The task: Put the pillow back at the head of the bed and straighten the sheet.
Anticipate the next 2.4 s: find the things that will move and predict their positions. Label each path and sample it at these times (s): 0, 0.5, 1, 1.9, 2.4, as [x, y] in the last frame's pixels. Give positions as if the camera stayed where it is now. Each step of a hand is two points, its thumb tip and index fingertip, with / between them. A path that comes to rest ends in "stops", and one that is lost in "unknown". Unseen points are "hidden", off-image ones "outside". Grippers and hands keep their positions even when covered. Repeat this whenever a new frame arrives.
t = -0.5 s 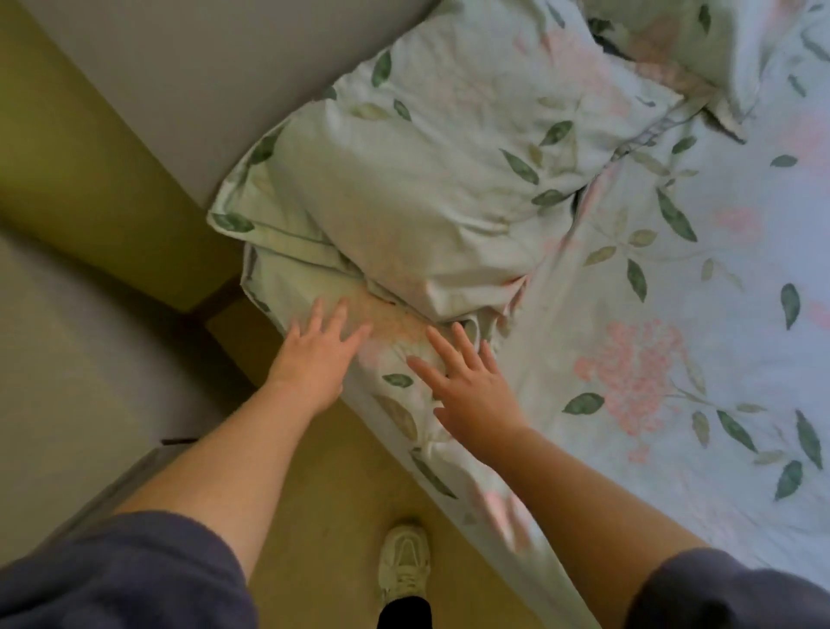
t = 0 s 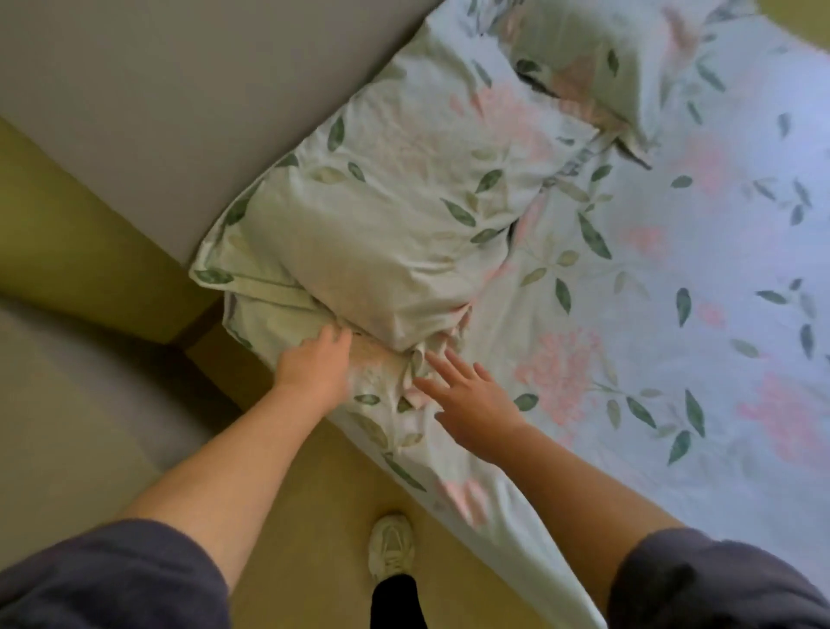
floral bed sheet: [661, 311] [661, 311] [661, 311] outside outside
left hand: [340, 365]/[344, 322] outside unknown
right hand: [435, 406]/[413, 370] outside unknown

